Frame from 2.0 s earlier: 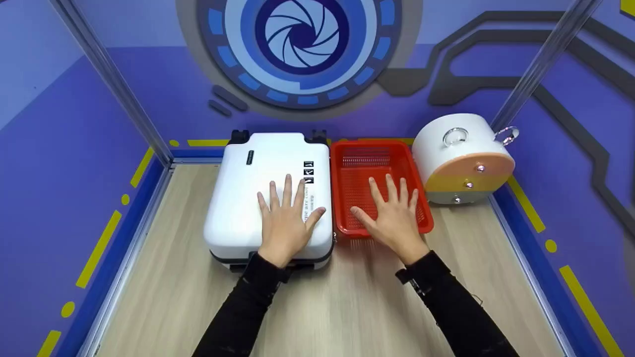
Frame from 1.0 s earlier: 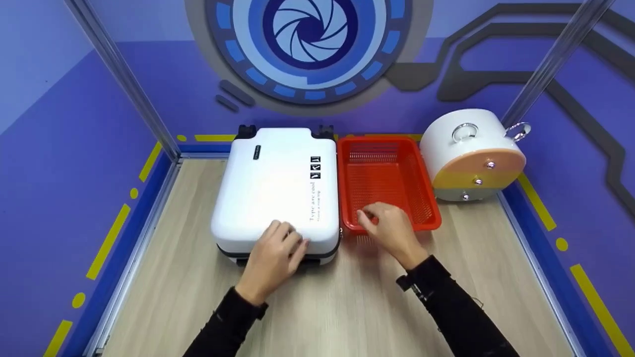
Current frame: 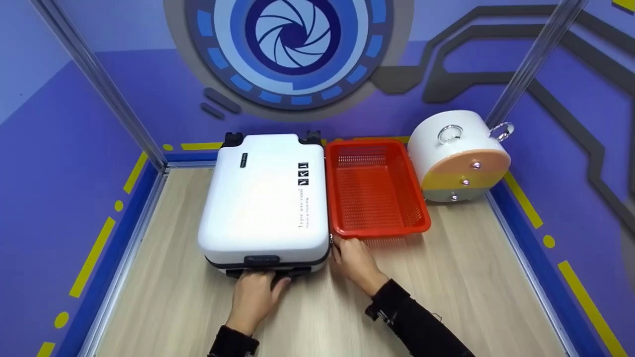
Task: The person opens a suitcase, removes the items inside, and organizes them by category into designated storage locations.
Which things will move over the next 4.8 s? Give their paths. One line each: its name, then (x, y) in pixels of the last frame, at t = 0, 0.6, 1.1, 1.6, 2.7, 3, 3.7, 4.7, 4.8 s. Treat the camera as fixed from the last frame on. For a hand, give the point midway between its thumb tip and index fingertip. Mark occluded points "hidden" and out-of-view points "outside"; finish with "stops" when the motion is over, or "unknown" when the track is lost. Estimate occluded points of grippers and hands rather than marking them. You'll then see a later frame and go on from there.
white hard-shell suitcase: (265, 201) (266, 208) (261, 218) stops
left hand: (285, 284) (289, 291) (291, 303) (292, 303) (300, 292) (304, 290) (282, 297) (207, 305) (201, 298)
right hand: (335, 247) (338, 252) (343, 259) (340, 277) (323, 284) (321, 254) (303, 253) stops

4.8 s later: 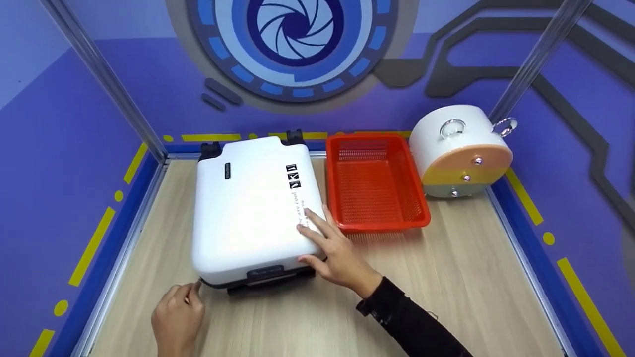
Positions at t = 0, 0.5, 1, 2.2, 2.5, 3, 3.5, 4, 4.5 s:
white hard-shell suitcase: (258, 209) (258, 209) (252, 209) (246, 202) (243, 198) (244, 195) (243, 190) (237, 188) (238, 189)
left hand: (199, 289) (195, 256) (216, 249) (217, 209) (225, 215) (185, 189) (182, 197) (201, 218) (260, 243)
right hand: (301, 246) (302, 241) (302, 227) (287, 217) (293, 202) (264, 232) (273, 229) (302, 198) (298, 197)

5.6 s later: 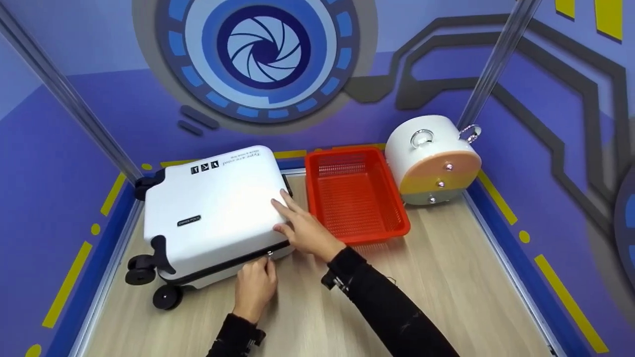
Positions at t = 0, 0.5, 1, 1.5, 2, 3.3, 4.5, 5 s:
white hard-shell suitcase: (215, 213) (215, 213) (215, 212) (215, 213) (214, 213) (223, 208) (229, 203) (229, 203)
left hand: (274, 268) (240, 281) (182, 295) (165, 293) (126, 266) (174, 233) (190, 239) (160, 222)

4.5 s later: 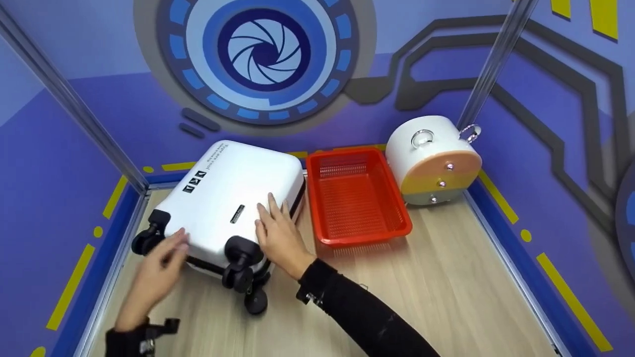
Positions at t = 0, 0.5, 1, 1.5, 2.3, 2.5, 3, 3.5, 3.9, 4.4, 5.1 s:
left hand: (192, 240) (162, 225) (172, 242) (192, 255) stops
right hand: (260, 217) (244, 237) (262, 222) (276, 204) (302, 218) (305, 238) (300, 245) (299, 259) (289, 267) (261, 279) (260, 273)

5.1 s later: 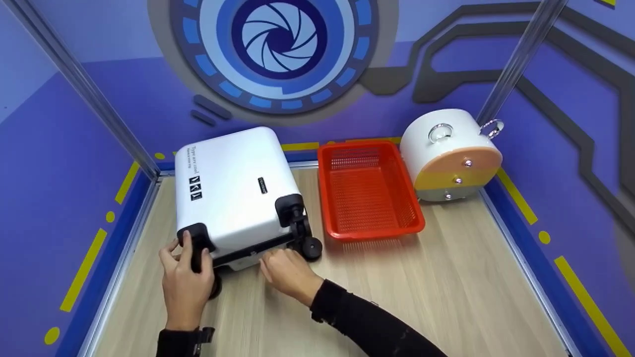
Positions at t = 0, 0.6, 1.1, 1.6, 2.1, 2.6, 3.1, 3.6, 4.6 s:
left hand: (200, 244) (202, 244) (214, 255) (257, 271) (260, 266) (227, 278) (192, 282) (186, 256) (201, 234)
right hand: (269, 265) (278, 207) stops

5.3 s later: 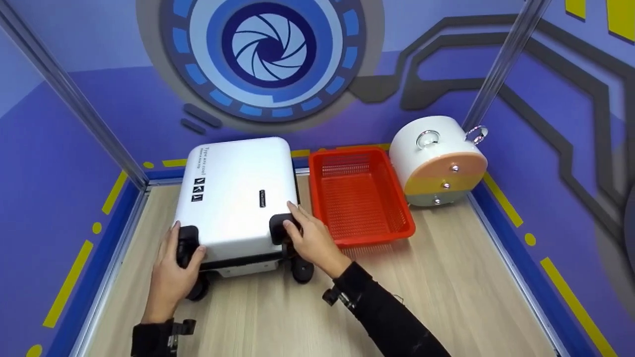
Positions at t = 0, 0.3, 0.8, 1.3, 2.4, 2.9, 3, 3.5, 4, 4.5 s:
white hard-shell suitcase: (236, 200) (237, 199) (235, 199) (230, 197) (222, 193) (208, 195) (200, 195) (194, 206) (198, 213) (204, 217)
left hand: (197, 239) (228, 253) (235, 251) (235, 249) (205, 240) (168, 236) (153, 236) (117, 256) (133, 265) (148, 273)
right hand: (291, 215) (300, 219) (299, 229) (293, 222) (304, 241) (311, 244) (312, 244) (309, 253) stops

